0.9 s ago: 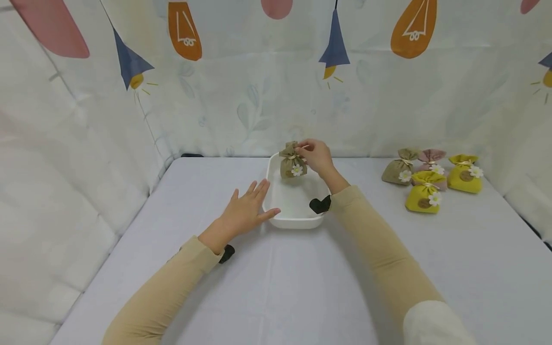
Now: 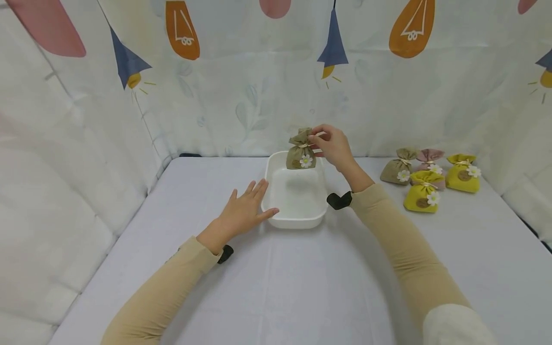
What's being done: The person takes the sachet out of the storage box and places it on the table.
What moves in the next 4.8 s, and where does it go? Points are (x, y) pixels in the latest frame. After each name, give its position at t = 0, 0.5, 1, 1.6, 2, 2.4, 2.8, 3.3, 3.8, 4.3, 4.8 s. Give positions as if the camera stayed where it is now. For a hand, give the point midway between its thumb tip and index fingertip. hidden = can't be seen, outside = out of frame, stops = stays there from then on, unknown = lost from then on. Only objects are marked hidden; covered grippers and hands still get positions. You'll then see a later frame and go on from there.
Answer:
olive burlap sachet with white flower: (301, 151) (312, 151) (330, 159) (354, 173) (372, 179) (394, 182) (418, 189) (442, 193) (466, 193) (469, 197) (462, 200)
right hand: (302, 135) (315, 134) (335, 141) (362, 153) (383, 159) (410, 165) (434, 174) (459, 177) (486, 177) (488, 180) (479, 184)

